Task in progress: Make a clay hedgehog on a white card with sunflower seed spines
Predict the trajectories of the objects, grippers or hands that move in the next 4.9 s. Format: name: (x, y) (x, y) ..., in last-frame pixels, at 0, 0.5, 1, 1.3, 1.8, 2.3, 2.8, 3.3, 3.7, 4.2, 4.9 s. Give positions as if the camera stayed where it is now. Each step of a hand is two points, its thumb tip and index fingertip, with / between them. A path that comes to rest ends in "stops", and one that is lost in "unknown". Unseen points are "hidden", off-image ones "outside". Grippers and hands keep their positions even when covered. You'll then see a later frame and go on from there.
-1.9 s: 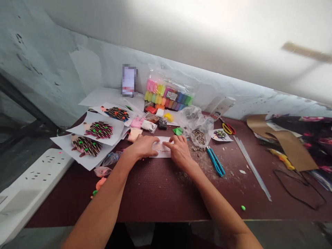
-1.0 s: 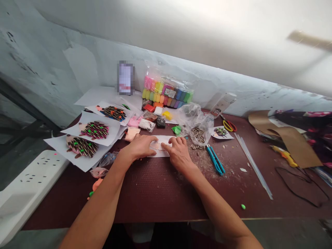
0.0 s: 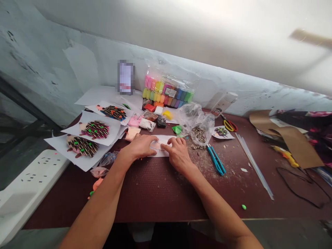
right hand: (168, 149)/(161, 146) (166, 148)/(159, 146) (167, 148)/(160, 144) (168, 148)/(160, 144) (163, 146)/(157, 144) (166, 145)/(159, 143) (169, 147)/(161, 144) (167, 151)/(159, 150) (168, 150)/(161, 148) (166, 149)/(161, 148) (163, 155)/(162, 155)

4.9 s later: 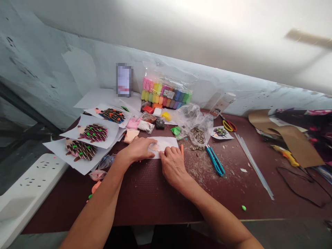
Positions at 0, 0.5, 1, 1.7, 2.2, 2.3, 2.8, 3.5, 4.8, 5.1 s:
left hand: (152, 153)/(156, 142) (152, 153)/(156, 142) (151, 153)/(156, 142) (152, 154)/(156, 142) (151, 154)/(155, 142) (151, 154)/(155, 142) (152, 153)/(156, 142) (163, 139)/(165, 132) (148, 134)/(153, 134) (148, 135)/(152, 136)
right hand: (162, 156)/(161, 157) (160, 158)/(157, 153) (161, 156)/(157, 152) (166, 150)/(158, 144) (166, 148)/(159, 142) (167, 146)/(160, 141) (165, 146)/(159, 142) (160, 140)/(159, 140) (161, 141)/(162, 143) (161, 140)/(161, 140)

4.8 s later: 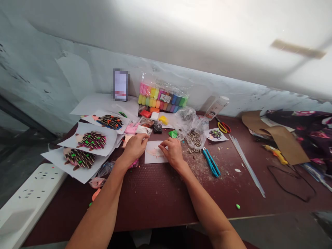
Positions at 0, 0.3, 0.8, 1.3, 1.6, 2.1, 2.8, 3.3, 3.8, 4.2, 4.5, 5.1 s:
left hand: (147, 139)/(151, 138) (147, 140)/(150, 140) (148, 142)/(151, 141) (147, 144)/(152, 144) (147, 145)/(152, 144) (148, 144)/(153, 143) (146, 146)/(153, 145) (149, 148)/(153, 145) (152, 150)/(153, 144) (152, 153)/(153, 144) stops
right hand: (159, 145)/(160, 146) (159, 144)/(159, 143) (157, 144)/(159, 145) (164, 147)/(160, 146) (162, 151)/(159, 151) (164, 149)/(157, 147) (162, 151)/(156, 152) (161, 151)/(157, 151) (163, 149)/(157, 149) (164, 148)/(158, 148) (163, 150)/(158, 149) (171, 148)/(166, 146)

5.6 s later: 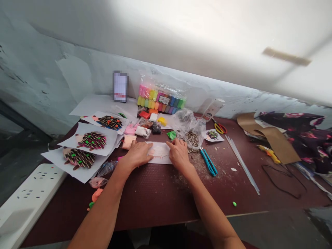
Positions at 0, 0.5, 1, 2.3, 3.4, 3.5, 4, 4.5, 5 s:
left hand: (151, 155)/(152, 147) (150, 155)/(151, 149) (150, 153)/(152, 145) (155, 137)/(151, 142) (150, 151)/(150, 146) (150, 150)/(151, 145) (151, 156)/(151, 147) stops
right hand: (170, 147)/(166, 145) (168, 141)/(167, 142) (165, 142)/(165, 142) (161, 138)/(160, 140) (158, 146)/(158, 148) (159, 147)/(158, 149) (162, 149)/(159, 149) (163, 151)/(161, 151) (163, 151)/(159, 149)

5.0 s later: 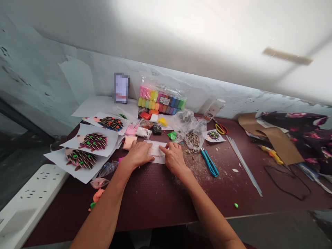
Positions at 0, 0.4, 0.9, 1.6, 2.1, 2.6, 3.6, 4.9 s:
right hand: (164, 151)/(159, 149) (165, 150)/(158, 148) (162, 150)/(159, 150) (160, 150)/(156, 150) (162, 150)/(156, 147) (168, 152)/(162, 149) (171, 152)/(164, 150) (168, 161)/(161, 157)

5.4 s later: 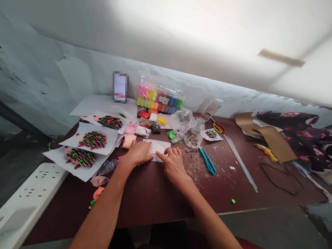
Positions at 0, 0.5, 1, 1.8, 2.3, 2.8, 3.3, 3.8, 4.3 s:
left hand: (152, 155)/(151, 147) (151, 155)/(151, 146) (149, 156)/(150, 146) (149, 156)/(151, 145) (150, 137)/(151, 139) (150, 142)/(156, 142) (159, 155)/(157, 148) stops
right hand: (163, 158)/(155, 152) (159, 158)/(151, 154) (162, 154)/(155, 149) (168, 150)/(161, 145) (172, 153)/(165, 148) (172, 155)/(166, 152) (170, 154)/(165, 152) (169, 154)/(163, 151) (165, 152)/(161, 150)

